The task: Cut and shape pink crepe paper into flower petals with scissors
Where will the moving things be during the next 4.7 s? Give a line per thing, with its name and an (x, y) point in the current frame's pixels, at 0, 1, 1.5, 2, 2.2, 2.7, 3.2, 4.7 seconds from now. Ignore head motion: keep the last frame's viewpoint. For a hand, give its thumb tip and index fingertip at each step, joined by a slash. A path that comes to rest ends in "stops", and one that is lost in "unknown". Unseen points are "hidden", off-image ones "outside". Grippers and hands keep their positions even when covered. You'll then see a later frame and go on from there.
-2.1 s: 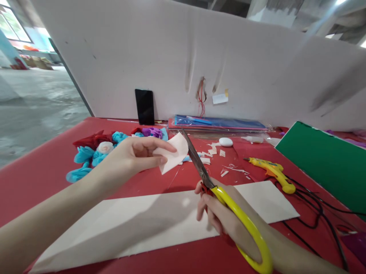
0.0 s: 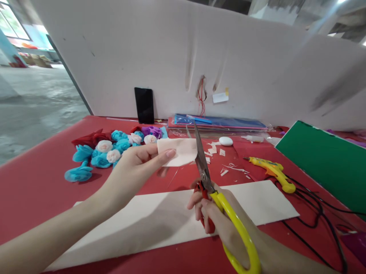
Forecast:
yellow and red handled scissors: (211, 190) (215, 186) (212, 188) (210, 189) (211, 189) (242, 170) (230, 179) (240, 176)
folded pink crepe paper piece: (178, 151) (176, 149) (174, 149) (171, 149) (171, 149) (196, 188) (190, 204) (196, 204)
right hand: (198, 197)/(192, 205) (203, 185)/(208, 220) unknown

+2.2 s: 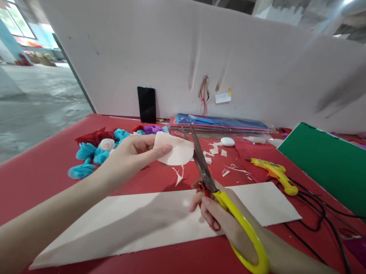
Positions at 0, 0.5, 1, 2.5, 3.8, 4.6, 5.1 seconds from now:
yellow and red handled scissors: (213, 190) (245, 171) (233, 180) (244, 177) (213, 206) (213, 208) (215, 212)
folded pink crepe paper piece: (174, 148) (199, 188) (193, 204) (198, 204) (174, 163) stops
left hand: (171, 148)/(170, 157) (182, 176)/(182, 184) (185, 180)/(189, 194) (211, 205)/(206, 247) (184, 168)/(187, 192) (183, 164)/(184, 192) (186, 167)/(176, 195)
right hand: (200, 195)/(194, 208) (213, 182)/(209, 178) (203, 196)/(204, 183) (206, 191)/(208, 181) (192, 210)/(190, 203) (189, 213)/(191, 210) (190, 213)/(191, 217)

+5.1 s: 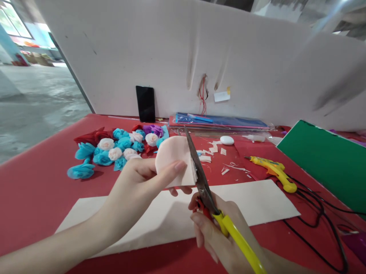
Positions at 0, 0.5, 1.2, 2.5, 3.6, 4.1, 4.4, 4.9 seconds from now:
yellow and red handled scissors: (214, 209) (216, 211) (211, 211) (218, 206) (217, 204) (217, 203) (220, 186) (239, 164)
folded pink crepe paper piece: (176, 161) (173, 160) (176, 169) hidden (170, 164) (166, 161) (161, 156) (188, 185)
left hand: (184, 165)/(174, 193) (181, 164)/(179, 191) (185, 171)/(183, 202) unknown
right hand: (189, 211)/(190, 215) (187, 212)/(190, 215) (191, 214)/(183, 213) (198, 200)/(193, 218) (197, 200)/(192, 219) (194, 198)/(194, 212) (205, 187)/(200, 212) (207, 177)/(208, 180)

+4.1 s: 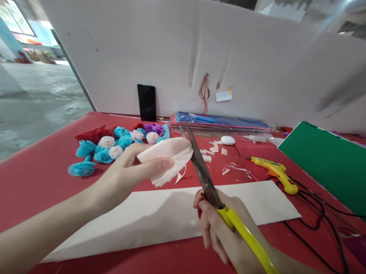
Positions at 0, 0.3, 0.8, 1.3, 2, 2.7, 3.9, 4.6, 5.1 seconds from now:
yellow and red handled scissors: (217, 203) (221, 186) (241, 164) (232, 164) (234, 164) (239, 162) (248, 163) (245, 166) (246, 170)
folded pink crepe paper piece: (167, 160) (162, 154) (189, 184) (196, 199) (196, 198) (195, 206) (203, 198) (210, 209) (198, 186)
left hand: (173, 161)/(154, 177) (169, 155)/(154, 170) (195, 188)/(180, 211) (207, 217)/(202, 223) (213, 217)/(222, 219) (210, 224)/(222, 225) (210, 207)/(205, 199) (207, 206)/(210, 198) (204, 192)/(200, 192)
right hand: (195, 198)/(194, 212) (206, 186)/(200, 211) (208, 177)/(209, 179) (207, 181)/(212, 191) (210, 177)/(217, 193) (216, 173)/(221, 191) (220, 171)/(214, 185) (212, 186)/(212, 192) (208, 183)/(215, 176)

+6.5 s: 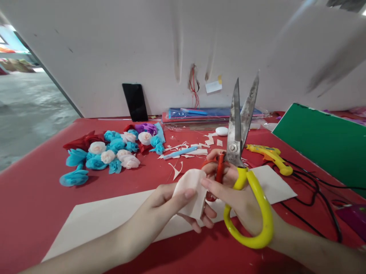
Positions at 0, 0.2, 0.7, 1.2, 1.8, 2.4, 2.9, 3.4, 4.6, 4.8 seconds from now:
yellow and red handled scissors: (237, 162) (234, 166) (232, 165) (208, 184) (214, 179) (211, 182) (229, 165) (236, 167) (238, 163) (238, 164)
folded pink crepe paper piece: (190, 193) (191, 199) (189, 198) (157, 159) (164, 159) (162, 156) (184, 185) (191, 191) (193, 181) (192, 183)
left hand: (196, 188)/(214, 217) (205, 198)/(223, 213) (205, 195)/(220, 214) (173, 155)/(184, 165) (177, 156)/(178, 173) (176, 155)/(175, 179) (199, 187)/(194, 215) (201, 198)/(200, 207) (197, 193)/(203, 175) (199, 199)/(202, 177)
right hand: (201, 177)/(203, 175) (199, 180)/(207, 172) (199, 178)/(203, 170) (193, 192)/(200, 202) (193, 180)/(198, 188) (193, 187)/(196, 190) (192, 192)/(205, 168) (200, 182)/(206, 166) (203, 183)/(205, 172) (202, 185)/(207, 173)

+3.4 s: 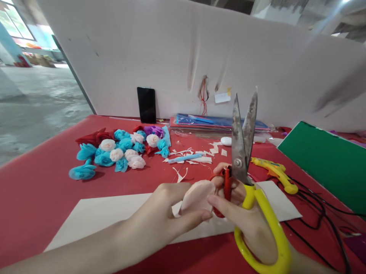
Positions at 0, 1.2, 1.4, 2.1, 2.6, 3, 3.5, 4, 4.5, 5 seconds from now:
yellow and red handled scissors: (244, 180) (247, 176) (246, 177) (217, 193) (215, 196) (216, 197) (217, 197) (217, 199) (219, 199) (220, 201)
folded pink crepe paper piece: (198, 199) (201, 190) (200, 191) (180, 155) stops
left hand: (207, 207)/(205, 216) (204, 202)/(211, 184) (206, 208)/(210, 186) (184, 172)/(191, 157) (181, 171)/(197, 162) (180, 173)/(195, 164) (179, 173)/(196, 166) (185, 175)/(195, 164) (185, 171)/(194, 158) (183, 169)/(195, 155)
right hand: (207, 191)/(214, 175) (211, 193)/(213, 181) (209, 194)/(214, 182) (205, 205)/(197, 198) (203, 183)/(198, 194) (202, 186)/(196, 197) (202, 185)/(195, 204) (199, 188)/(192, 200) (197, 199)/(196, 204) (204, 185)/(196, 204)

